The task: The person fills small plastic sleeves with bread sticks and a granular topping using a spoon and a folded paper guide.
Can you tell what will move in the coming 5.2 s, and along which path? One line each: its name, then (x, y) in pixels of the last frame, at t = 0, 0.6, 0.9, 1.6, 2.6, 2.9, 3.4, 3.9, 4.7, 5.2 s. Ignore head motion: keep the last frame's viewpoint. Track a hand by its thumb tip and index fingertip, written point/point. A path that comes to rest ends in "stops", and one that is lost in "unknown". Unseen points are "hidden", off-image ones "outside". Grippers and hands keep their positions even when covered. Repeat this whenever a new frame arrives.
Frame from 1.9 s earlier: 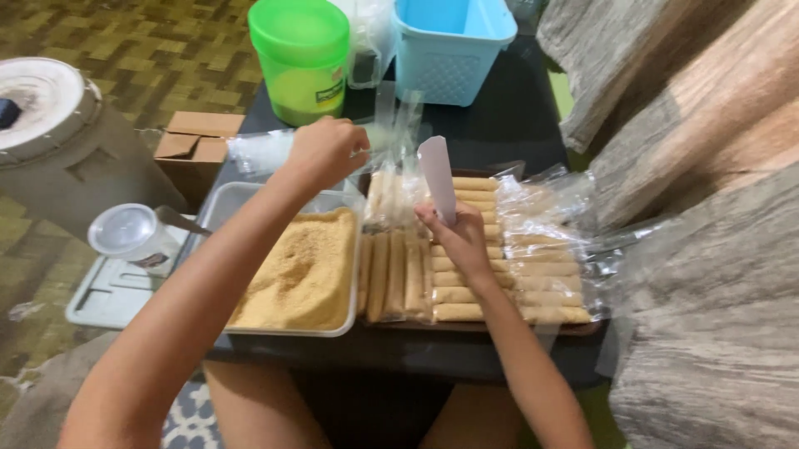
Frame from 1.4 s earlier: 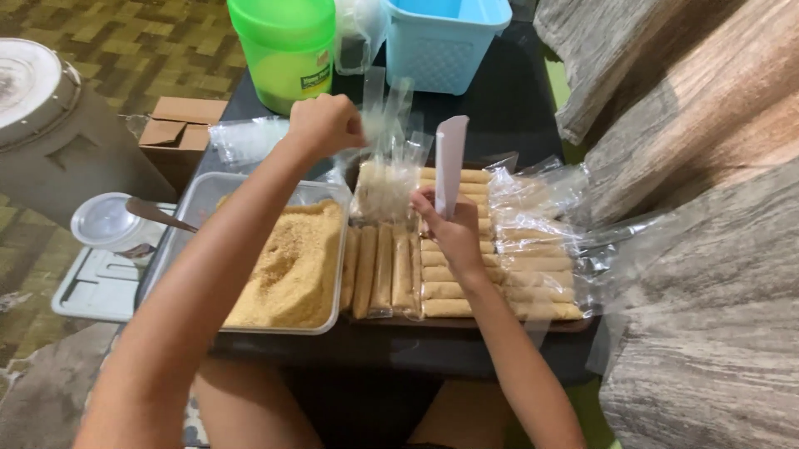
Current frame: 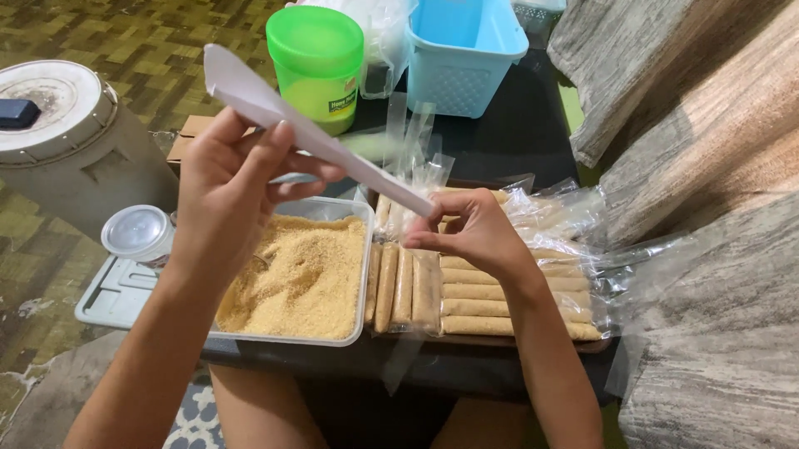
white folded paper funnel: (312, 137) (297, 163) (309, 177) (298, 219) (331, 194) (338, 197) (322, 221) (312, 240) stops
metal spoon: (234, 250) (234, 250) (234, 250) (234, 250) (216, 241) (241, 231) (214, 238) (214, 237) (224, 233) (225, 233)
clear plastic sleeve: (418, 312) (417, 310) (416, 317) (407, 322) (413, 325) (411, 328) (413, 332) (408, 336) (409, 340) (412, 342)
left hand: (290, 138)/(299, 123) (279, 161)/(289, 157) (295, 182)/(308, 173) (271, 224)/(304, 200) (222, 214)/(220, 204) (261, 194)/(275, 195) (168, 185)/(196, 182) (157, 188)/(181, 178) (164, 180)/(183, 182) (157, 179)/(181, 186)
right hand: (403, 243)/(412, 239) (397, 244)/(398, 237) (385, 253)/(378, 238) (352, 249)/(350, 237) (369, 224)/(359, 226) (376, 229)/(371, 225) (367, 247)/(365, 243) (358, 260)/(356, 254) stops

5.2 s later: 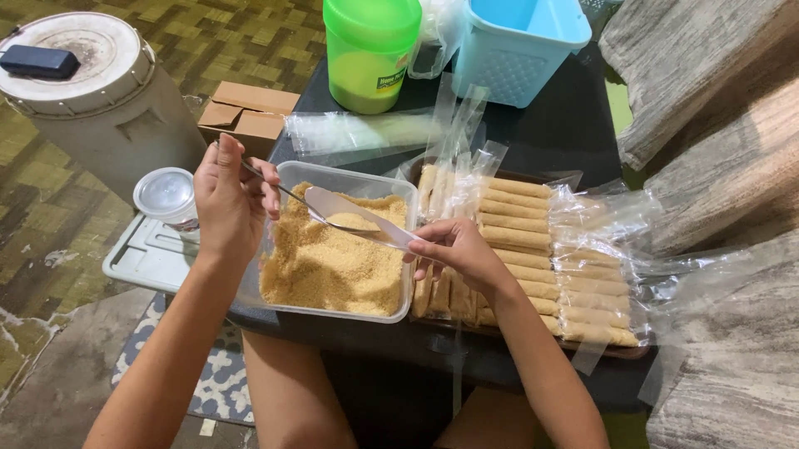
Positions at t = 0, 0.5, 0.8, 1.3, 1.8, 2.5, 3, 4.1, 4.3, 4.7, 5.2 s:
white folded paper funnel: (358, 216) (359, 211) (373, 193) (379, 191) (390, 178) (389, 178) (361, 219) (367, 203) (380, 186) stops
metal spoon: (300, 201) (303, 203) (299, 209) (303, 212) (303, 212) (303, 213) (301, 204) (294, 206) (303, 228) stops
clear plastic sleeve: (457, 329) (451, 328) (450, 325) (451, 320) (451, 316) (449, 314) (444, 314) (448, 311) stops
left hand: (221, 140)/(242, 149) (215, 142)/(240, 145) (211, 146)/(245, 145) (224, 148)/(256, 146) (224, 148)/(257, 146) (228, 149)/(257, 143) (216, 152)/(239, 150) (198, 139)/(221, 154) (214, 166)/(231, 178) (239, 182)/(246, 185) (242, 184)/(251, 187)
right hand: (409, 247)/(401, 239) (411, 245)/(403, 241) (415, 233)/(409, 231) (424, 229)/(413, 227) (429, 227)/(419, 224) (427, 227)/(419, 222) (407, 251)/(400, 236) (415, 243)/(409, 231) (421, 229)/(414, 219) stops

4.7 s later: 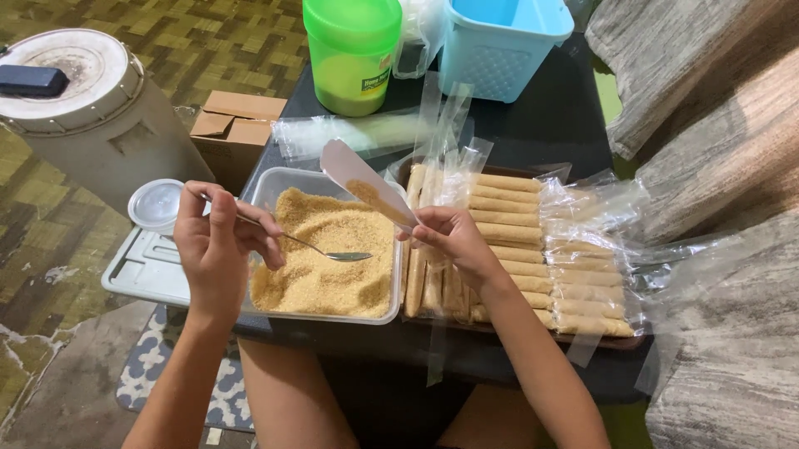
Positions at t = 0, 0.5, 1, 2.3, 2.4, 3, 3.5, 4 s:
white folded paper funnel: (367, 185) (368, 190) (379, 183) (565, 84) (518, 94) (357, 185) (347, 208) (341, 251)
metal spoon: (290, 237) (288, 240) (290, 242) (281, 230) (276, 222) (299, 239) (292, 244) (286, 239)
clear plastic sleeve: (438, 308) (438, 306) (438, 302) (522, 248) (527, 251) (450, 270) (445, 285) (442, 296)
left hand: (217, 193)/(226, 195) (220, 195)/(231, 197) (223, 195)/(231, 197) (207, 191)/(219, 193) (195, 189)/(211, 188) (259, 196)/(281, 197) (220, 190)/(248, 187) (199, 189)/(223, 183)
right hand: (408, 231)/(403, 219) (406, 233)/(401, 220) (404, 229)/(402, 217) (571, 155)/(548, 151) (555, 158)/(531, 163) (424, 213)/(424, 231) (405, 235)/(395, 240) (400, 267)/(389, 266)

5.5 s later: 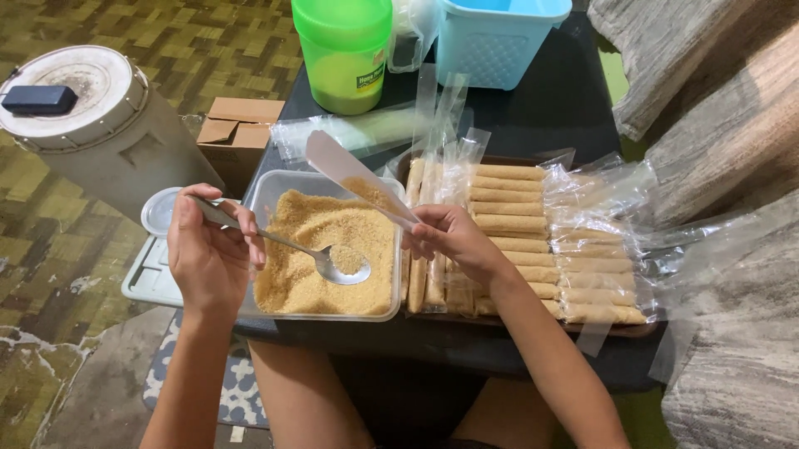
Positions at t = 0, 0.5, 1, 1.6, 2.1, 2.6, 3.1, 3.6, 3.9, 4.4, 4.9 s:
white folded paper funnel: (356, 178) (362, 171) (358, 167) (458, 86) (717, 94) (397, 120) (347, 199) (343, 233) (340, 246) stops
metal spoon: (283, 241) (284, 242) (280, 242) (281, 243) (279, 238) (300, 243) (291, 245) (283, 244) (282, 241) (279, 241) (271, 236)
clear plastic sleeve: (436, 274) (438, 270) (437, 268) (469, 243) (525, 234) (482, 249) (446, 281) (447, 289) stops
left hand: (180, 205)/(213, 191) (185, 204)/(217, 188) (181, 204)/(214, 188) (182, 203)/(216, 190) (187, 196)/(218, 199) (247, 206)/(279, 204) (225, 198)/(258, 196) (177, 208)/(217, 193) (177, 204)/(210, 200) (175, 201)/(206, 205) (165, 203)/(197, 205)
right hand: (409, 228)/(398, 224) (412, 228)/(401, 220) (407, 231)/(397, 211) (475, 192)/(463, 170) (655, 157)/(633, 121) (455, 180)/(441, 205) (401, 227)/(395, 232) (389, 249)/(387, 240) (391, 259)/(388, 250) stops

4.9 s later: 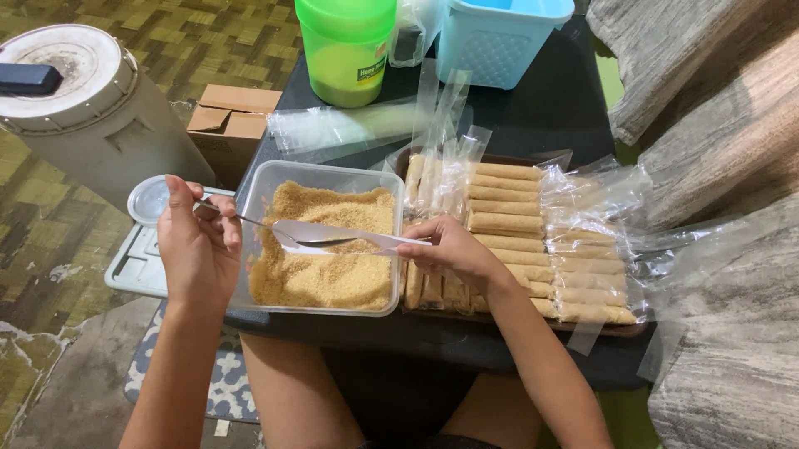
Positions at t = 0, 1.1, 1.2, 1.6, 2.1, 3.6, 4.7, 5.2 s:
white folded paper funnel: (341, 238) (363, 180) (362, 179) (364, 181) (365, 184) (513, 96) (377, 159) (352, 191)
metal spoon: (271, 227) (301, 242) (302, 241) (301, 242) (301, 241) (295, 235) (304, 239) (293, 238)
clear plastic sleeve: (449, 287) (455, 275) (455, 274) (456, 275) (454, 276) (487, 241) (462, 267) (448, 277)
left hand: (163, 189)/(196, 192) (215, 197)/(248, 193) (215, 197)/(248, 193) (214, 196)/(247, 192) (215, 195)/(248, 191) (210, 193)/(241, 188) (247, 194)/(284, 194) (218, 184)/(256, 184)
right hand: (397, 251)/(393, 249) (416, 228)/(410, 228) (416, 229)/(412, 230) (418, 231)/(414, 231) (418, 232)/(412, 229) (505, 179)/(486, 176) (423, 212)/(418, 211) (404, 222)/(396, 223)

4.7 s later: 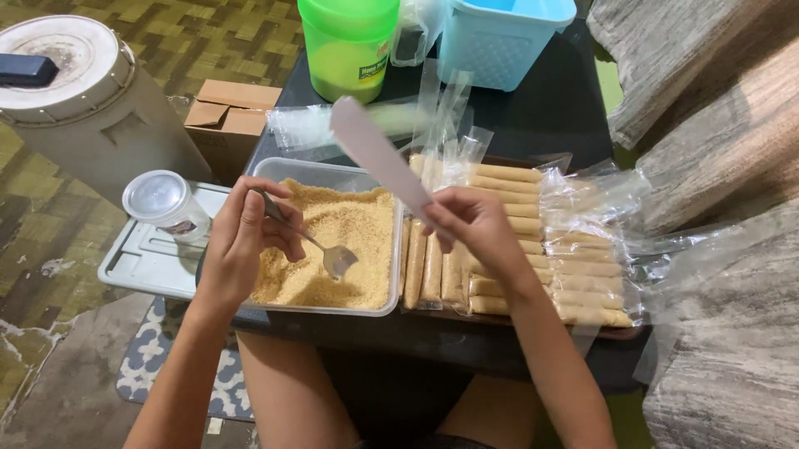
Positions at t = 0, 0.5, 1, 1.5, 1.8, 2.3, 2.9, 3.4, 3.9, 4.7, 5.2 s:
white folded paper funnel: (381, 158) (355, 189) (343, 216) (339, 241) (339, 237) (341, 233) (363, 183) (364, 184) (368, 183) (379, 183) (463, 152)
metal spoon: (307, 237) (295, 236) (290, 233) (283, 232) (280, 232) (281, 228) (295, 235) (301, 238) (304, 240) stops
clear plastic sleeve: (464, 268) (449, 278) (448, 282) (450, 289) (452, 288) (453, 287) (453, 279) (454, 278) (454, 277) (455, 271) (498, 260)
left hand: (251, 191)/(287, 192) (221, 180)/(259, 181) (183, 183)/(224, 173) (176, 182)/(211, 186) (176, 179)/(210, 188) (174, 184)/(210, 187) (198, 185)/(232, 185) (213, 189)/(248, 187) (240, 191)/(273, 193) stops
right hand: (426, 212)/(421, 211) (407, 223)/(398, 223) (398, 240)/(392, 231) (399, 257)/(394, 253) (399, 256)/(396, 255) (403, 250)/(396, 250) (416, 229)/(407, 219) (415, 232)/(408, 218) (416, 234)/(407, 215) (421, 231)/(413, 218) (463, 219)/(465, 206)

